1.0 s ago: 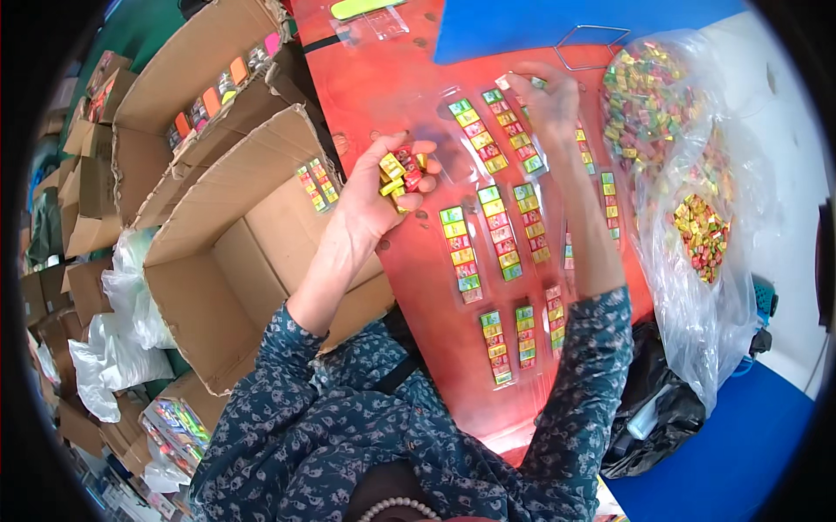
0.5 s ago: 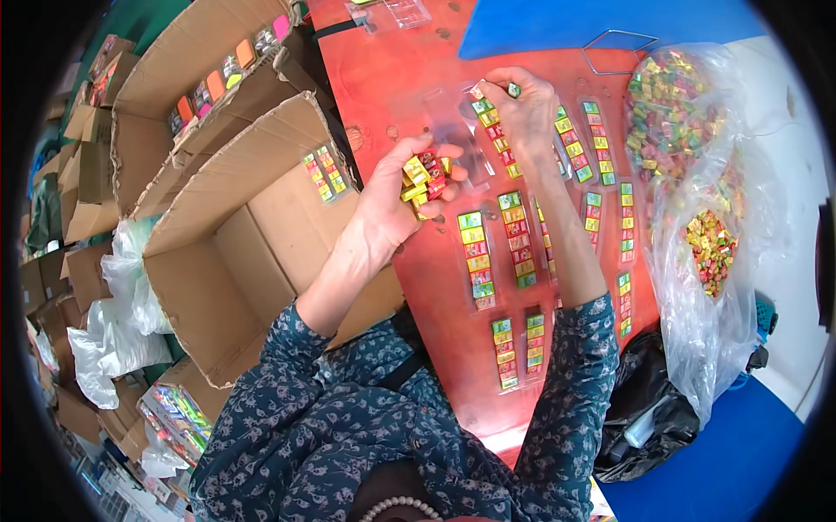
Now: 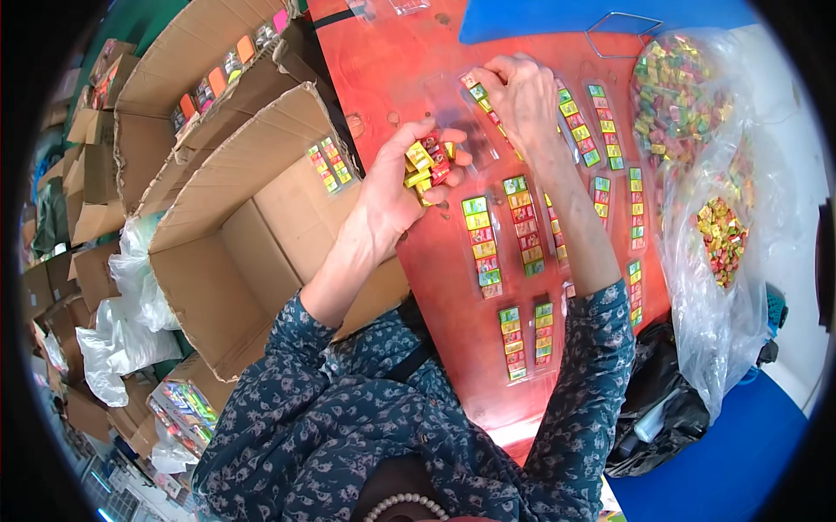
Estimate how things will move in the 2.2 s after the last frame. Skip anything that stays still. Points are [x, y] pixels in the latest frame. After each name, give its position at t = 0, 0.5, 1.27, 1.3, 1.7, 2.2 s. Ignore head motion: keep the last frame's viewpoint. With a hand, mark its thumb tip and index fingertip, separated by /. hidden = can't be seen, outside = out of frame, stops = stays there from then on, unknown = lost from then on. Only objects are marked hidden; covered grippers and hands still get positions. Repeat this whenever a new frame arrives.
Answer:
handful of yellow and red wrapped candies: [428, 163] [443, 166] [438, 185] [436, 186] [421, 250] [380, 261]
small green wrapped candy: [519, 72] [526, 76] [554, 159] [559, 161] [558, 199] [552, 250]
left hand: [425, 124]/[460, 138] [438, 124]/[472, 140] [436, 143]/[476, 161] [435, 144]/[476, 161] [424, 207]/[452, 233] [387, 222]/[421, 228]
right hand: [483, 73]/[494, 74] [496, 78]/[506, 77] [531, 161]/[536, 154] [532, 163]/[536, 155] [465, 259]/[462, 248] [519, 232]/[525, 218]

